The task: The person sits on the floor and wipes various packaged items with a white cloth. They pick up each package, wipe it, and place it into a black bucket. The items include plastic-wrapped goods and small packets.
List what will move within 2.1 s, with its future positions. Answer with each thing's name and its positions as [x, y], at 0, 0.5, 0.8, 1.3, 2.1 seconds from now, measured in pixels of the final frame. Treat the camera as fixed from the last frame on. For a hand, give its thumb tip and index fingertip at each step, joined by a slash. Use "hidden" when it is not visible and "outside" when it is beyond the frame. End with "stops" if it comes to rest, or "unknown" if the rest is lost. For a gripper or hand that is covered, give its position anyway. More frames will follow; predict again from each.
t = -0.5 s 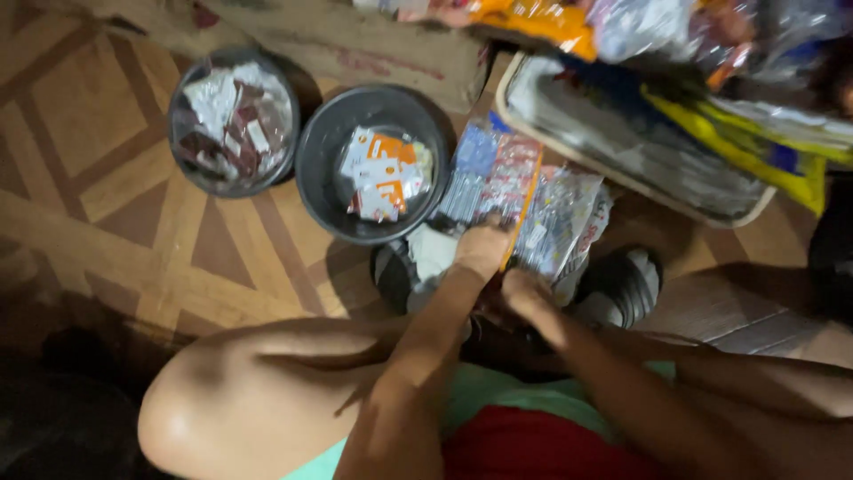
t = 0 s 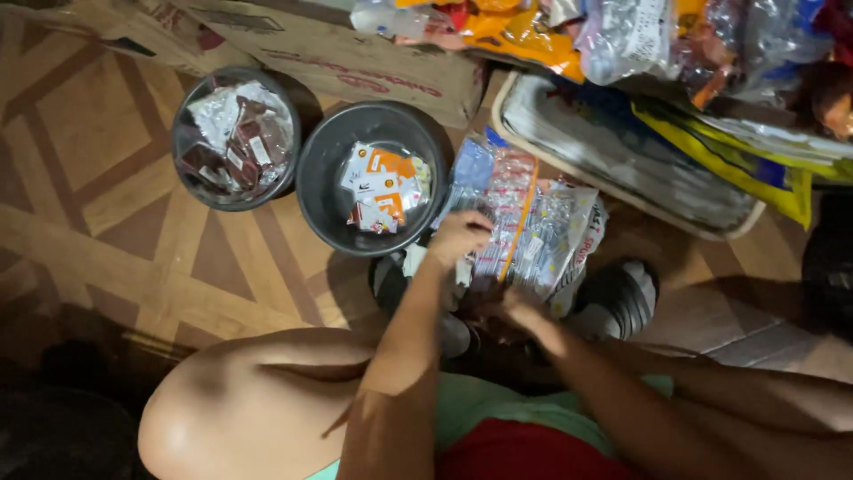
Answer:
small clear packet with red contents: [478, 225] [414, 184] [418, 181] [391, 174] hidden
long clear package of metal spokes: [632, 37] [632, 37] [632, 37] [632, 37] outside
left hand: [487, 239]/[491, 230] [404, 150]/[404, 160] [403, 154]/[398, 167] [373, 149]/[372, 155] outside
right hand: [480, 315]/[507, 306] [488, 315]/[513, 310] [498, 309]/[498, 306] [490, 310]/[495, 307] [654, 55]/[646, 11]

